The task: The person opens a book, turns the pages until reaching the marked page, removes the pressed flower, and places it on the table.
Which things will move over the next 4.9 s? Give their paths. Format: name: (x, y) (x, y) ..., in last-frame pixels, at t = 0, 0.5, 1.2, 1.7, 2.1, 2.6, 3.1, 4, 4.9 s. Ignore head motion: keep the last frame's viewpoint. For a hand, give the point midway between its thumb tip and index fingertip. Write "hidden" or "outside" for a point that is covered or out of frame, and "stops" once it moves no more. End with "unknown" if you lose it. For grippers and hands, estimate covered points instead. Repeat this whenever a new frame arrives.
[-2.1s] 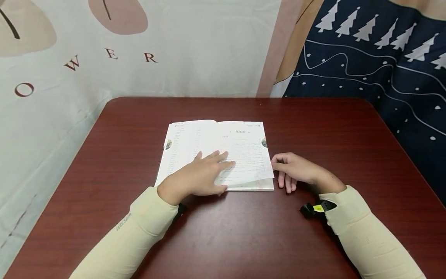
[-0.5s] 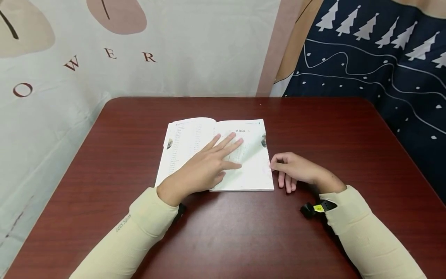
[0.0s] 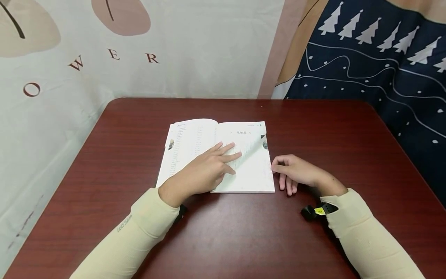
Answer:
left hand: (222, 174) (222, 170) (222, 167) (222, 165) (219, 162) (217, 160) (216, 159) (213, 160) (230, 179)

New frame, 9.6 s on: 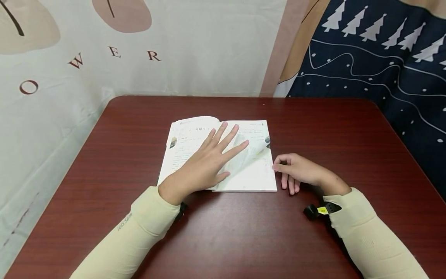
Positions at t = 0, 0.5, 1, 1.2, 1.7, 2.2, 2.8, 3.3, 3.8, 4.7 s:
left hand: (231, 159) (223, 169) (223, 168) (223, 168) (224, 164) (220, 160) (216, 161) (216, 161) (220, 165) unknown

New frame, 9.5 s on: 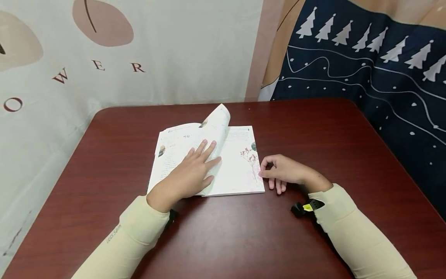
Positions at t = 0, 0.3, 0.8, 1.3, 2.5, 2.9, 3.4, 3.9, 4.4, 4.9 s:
pink pressed flower sprig: (251, 160) (251, 160) (251, 160) (251, 160) (249, 159) (248, 159) (252, 159) (255, 161) (262, 154) (266, 150)
right hand: (256, 176) (255, 176) (256, 177) (255, 176) (251, 160) (250, 162) (252, 162) (254, 161) (259, 153) (265, 149)

